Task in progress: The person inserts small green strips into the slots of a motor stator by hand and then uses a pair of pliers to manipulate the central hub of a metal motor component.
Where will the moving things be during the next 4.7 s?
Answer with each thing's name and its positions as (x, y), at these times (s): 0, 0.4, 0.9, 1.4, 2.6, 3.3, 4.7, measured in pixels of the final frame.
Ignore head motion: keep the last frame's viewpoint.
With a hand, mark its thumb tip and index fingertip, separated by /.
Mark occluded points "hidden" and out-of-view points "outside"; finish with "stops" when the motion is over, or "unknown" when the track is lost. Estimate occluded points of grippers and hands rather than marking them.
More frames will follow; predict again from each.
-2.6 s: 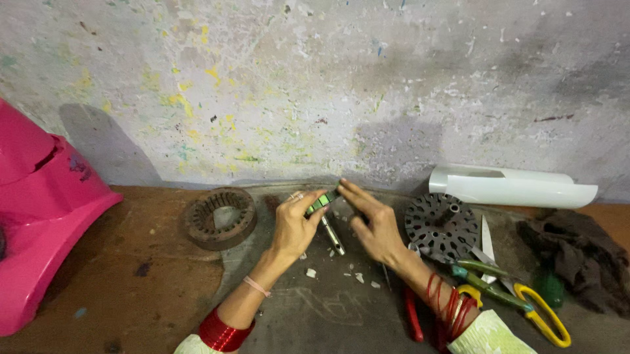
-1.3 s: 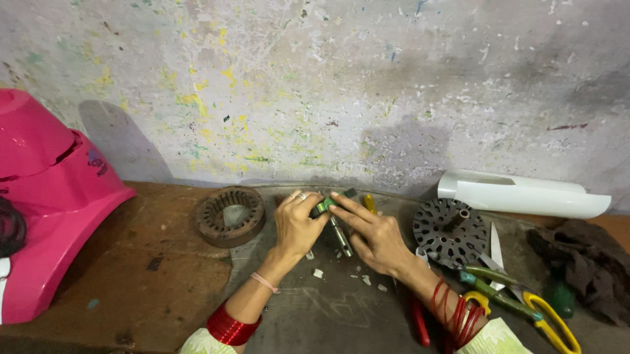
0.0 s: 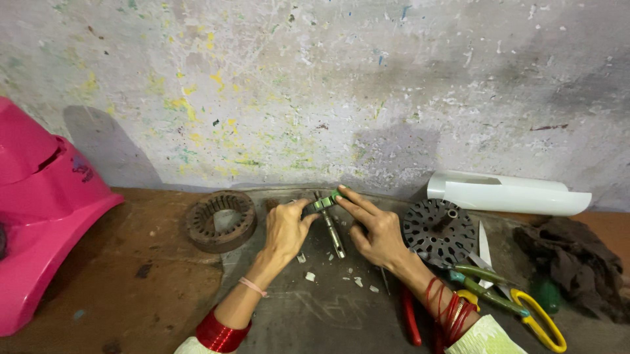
left hand: (316, 215)/(311, 201) (314, 217)/(310, 208) (319, 218)/(313, 204) (327, 215)/(325, 195) stops

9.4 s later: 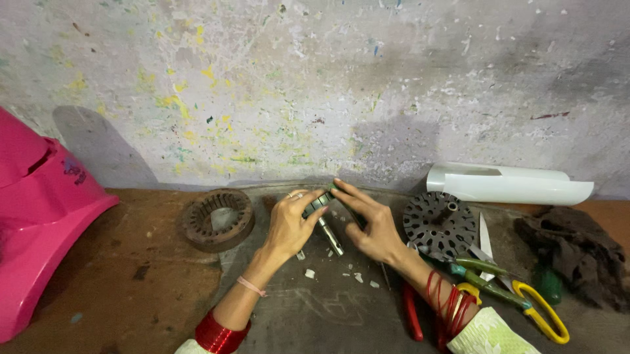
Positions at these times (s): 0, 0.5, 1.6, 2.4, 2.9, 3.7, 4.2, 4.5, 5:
small green strip: (332, 188) (331, 187) (317, 200) (339, 187) (329, 189) (327, 195) (330, 187) (322, 195) (321, 198)
right hand: (355, 223)/(331, 187) (353, 226)/(330, 188) (349, 233)/(322, 205) (357, 219)/(337, 184) (358, 224)/(331, 191) (357, 227)/(327, 201) (357, 222)/(333, 191) (353, 232)/(325, 201) (354, 233)/(324, 203)

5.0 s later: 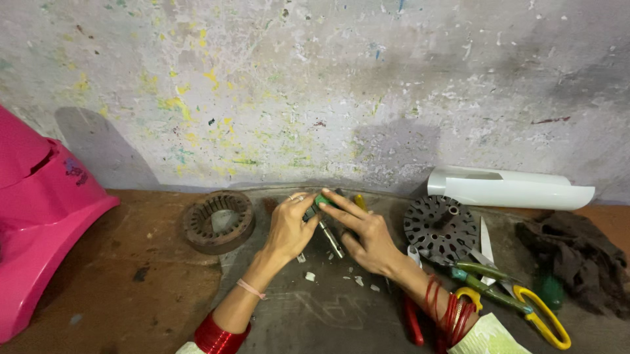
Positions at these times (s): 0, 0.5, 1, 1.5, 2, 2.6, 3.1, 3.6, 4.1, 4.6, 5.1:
small green strip: (321, 201) (332, 192) (342, 191) (343, 191) (340, 193) (343, 191) (344, 192) (328, 192) (324, 198) (314, 206) (342, 187)
right hand: (354, 237)/(325, 206) (357, 224)/(331, 191) (362, 221)/(341, 188) (362, 221)/(344, 185) (359, 223)/(345, 186) (361, 220)/(342, 183) (359, 219)/(345, 182) (353, 230)/(331, 193) (356, 234)/(325, 209) (352, 238)/(317, 213) (368, 222)/(342, 184)

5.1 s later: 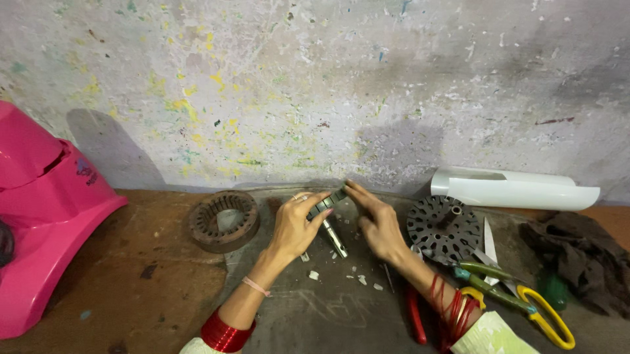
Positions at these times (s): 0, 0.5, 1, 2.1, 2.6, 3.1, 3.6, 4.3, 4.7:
small green strip: (345, 188) (321, 202) (321, 202) (320, 202) (345, 191) (342, 188) (325, 201) (339, 192) (341, 190)
left hand: (329, 212)/(327, 193) (320, 215)/(323, 196) (321, 214)/(324, 200) (319, 216)/(322, 198) (328, 213)/(327, 193) (328, 213)/(327, 194) (327, 218)/(322, 191) (325, 210)/(316, 195) (328, 212)/(315, 201)
right hand: (370, 223)/(345, 185) (355, 231)/(326, 206) (357, 231)/(323, 207) (355, 234)/(324, 206) (365, 222)/(348, 188) (363, 223)/(344, 189) (356, 232)/(327, 206) (366, 222)/(345, 194) (364, 222)/(346, 190)

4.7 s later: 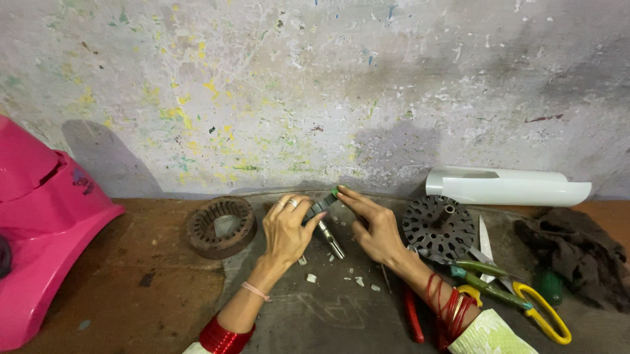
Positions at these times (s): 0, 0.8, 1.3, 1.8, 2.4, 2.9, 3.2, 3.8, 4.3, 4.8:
small green strip: (336, 193) (325, 199) (317, 204) (330, 194) (316, 205) (314, 207) (336, 190) (324, 199) (326, 197) (330, 194)
left hand: (323, 215)/(310, 204) (322, 216)/(318, 197) (320, 214)/(321, 197) (324, 215)/(320, 196) (321, 216)/(320, 198) (320, 216)/(320, 197) (324, 215)/(322, 197) (321, 215)/(316, 198) (323, 215)/(320, 196) (324, 216)/(321, 196)
right hand: (359, 223)/(340, 192) (344, 220)/(329, 202) (347, 225)/(325, 207) (347, 218)/(334, 196) (345, 227)/(323, 210) (342, 225)/(320, 208) (353, 213)/(338, 191) (341, 224)/(327, 202) (344, 215)/(330, 199) (348, 216)/(332, 196)

